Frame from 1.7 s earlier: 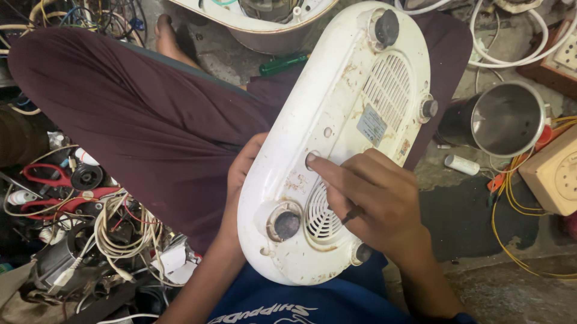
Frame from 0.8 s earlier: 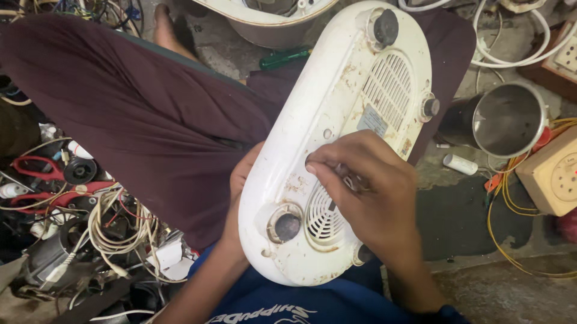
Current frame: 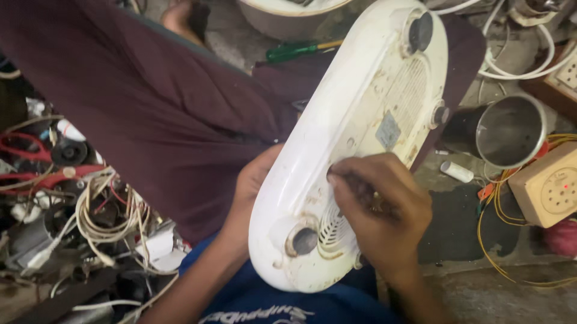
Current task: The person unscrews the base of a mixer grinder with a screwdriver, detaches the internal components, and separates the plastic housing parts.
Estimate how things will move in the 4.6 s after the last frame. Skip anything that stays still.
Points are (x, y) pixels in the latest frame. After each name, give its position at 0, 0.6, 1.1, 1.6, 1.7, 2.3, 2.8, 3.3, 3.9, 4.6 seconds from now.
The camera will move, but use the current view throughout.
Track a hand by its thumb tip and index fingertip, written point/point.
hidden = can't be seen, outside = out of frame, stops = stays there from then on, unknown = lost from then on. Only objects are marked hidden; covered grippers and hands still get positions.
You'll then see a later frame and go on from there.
white plastic mixer grinder base cover: (350, 148) (354, 146) (355, 144) (353, 143) (356, 140) (353, 141) (349, 142) (348, 144) (351, 148) (364, 145)
yellow-handled screwdriver: (375, 202) hidden hidden hidden (398, 180) (386, 193) (379, 205) (371, 218) (370, 200) hidden
small overload switch with red button: hidden hidden hidden hidden (340, 170) (329, 169) (328, 170) hidden hidden hidden
left hand: (301, 180)/(309, 152) (301, 169)/(309, 151) (309, 168)/(306, 127) (313, 166)/(303, 142) (314, 172)/(303, 145) (308, 170)/(297, 158) (305, 172)/(289, 169) (306, 175)/(294, 167) (302, 172)/(314, 151) (326, 182)/(339, 168)
right hand: (335, 181)/(341, 164) (345, 180)/(351, 165) (336, 176)/(343, 163) (334, 184)/(345, 176) (339, 185)/(352, 167) (342, 183)/(350, 166) (332, 176)/(342, 166) (333, 180)/(336, 170) (335, 182)/(333, 168) (363, 188)/(373, 177)

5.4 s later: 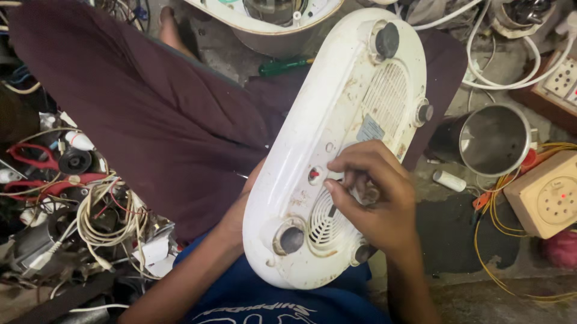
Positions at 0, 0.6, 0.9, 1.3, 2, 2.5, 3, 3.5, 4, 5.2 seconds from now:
white plastic mixer grinder base cover: (335, 148) (334, 156) (333, 162) (329, 163) (330, 163) (326, 162) (330, 168) (328, 170) (330, 162) (332, 153)
yellow-handled screwdriver: hidden hidden hidden (299, 111) (319, 112) (283, 127) hidden hidden hidden hidden
small overload switch with red button: (314, 175) (307, 170) (303, 169) (294, 169) (298, 186) hidden hidden hidden hidden hidden
left hand: (277, 182)/(299, 153) (285, 190)/(305, 173) (285, 190)/(304, 174) (277, 188)/(295, 174) (274, 184)/(286, 166) (266, 179)/(278, 163) (274, 179)/(287, 160) (275, 183)/(285, 158) (276, 183)/(286, 158) (280, 188)/(285, 167)
right hand: (327, 183)/(332, 163) (370, 129)/(371, 123) (325, 85)/(323, 71) (277, 124)/(284, 107) (266, 128)/(289, 118) (269, 125)/(282, 115) (314, 195)/(293, 181) (320, 209)/(286, 181) (314, 195)/(295, 182) (318, 200)/(301, 183)

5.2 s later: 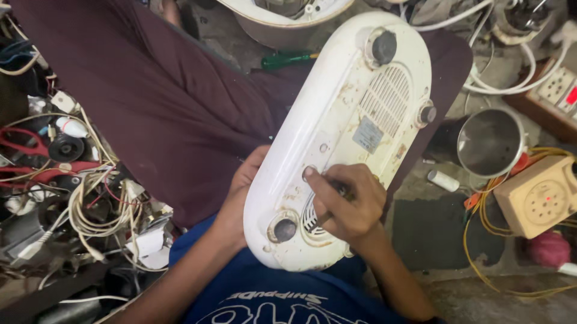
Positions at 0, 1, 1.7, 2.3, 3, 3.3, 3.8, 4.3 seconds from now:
white plastic mixer grinder base cover: (337, 142) (334, 139) (331, 137) (333, 141) (333, 141) (334, 142) (335, 141) (334, 155)
left hand: (283, 177)/(288, 155) (277, 166)/(282, 148) (272, 168)/(285, 147) (277, 166)/(289, 145) (278, 164)/(292, 149) (277, 165)/(291, 149) (281, 166)/(292, 148) (280, 175)/(284, 152)
right hand: (322, 190)/(308, 171) (327, 181)/(327, 166) (325, 180)/(327, 165) (323, 181)/(312, 163) (310, 174)/(308, 161) (301, 167)/(307, 157) (307, 172)/(299, 158) (302, 178)/(311, 170)

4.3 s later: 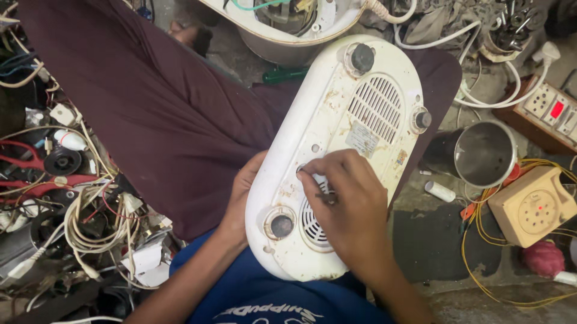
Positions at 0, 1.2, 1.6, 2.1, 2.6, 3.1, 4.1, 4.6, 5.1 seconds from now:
yellow-handled screwdriver: (330, 198) (389, 180) (390, 190) (376, 176) (366, 177) (361, 179) (358, 180) (354, 182) (353, 182)
left hand: (281, 178)/(285, 155) (288, 179)/(299, 159) (288, 179)/(295, 153) (285, 179)/(291, 153) stops
right hand: (303, 179)/(311, 171) (389, 197)/(389, 166) (394, 206)/(422, 161) (370, 180)/(427, 140) (358, 182)/(403, 158) (352, 186)/(395, 160) (352, 186)/(391, 160) (346, 191)/(377, 164) (344, 191)/(377, 164)

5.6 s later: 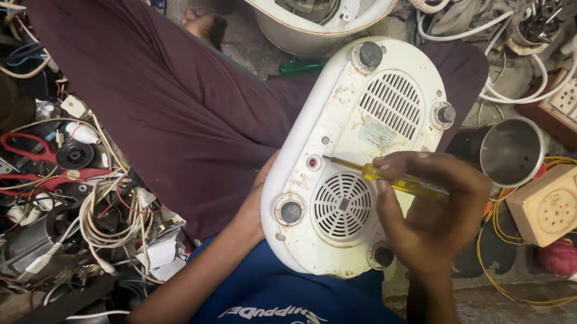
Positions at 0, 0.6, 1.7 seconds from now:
right hand: (379, 182)/(432, 160) (388, 177)/(440, 158) (374, 181)/(421, 152)

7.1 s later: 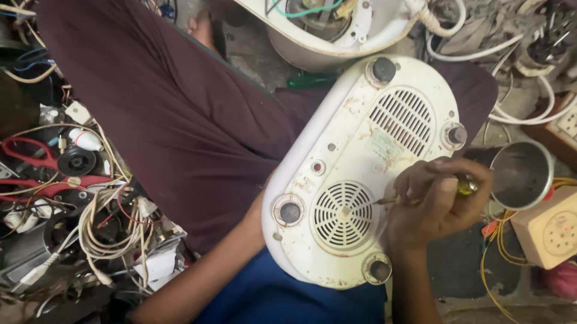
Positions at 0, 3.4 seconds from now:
yellow-handled screwdriver: (424, 193) (373, 187)
right hand: (448, 176)/(438, 173) (403, 205)/(402, 172)

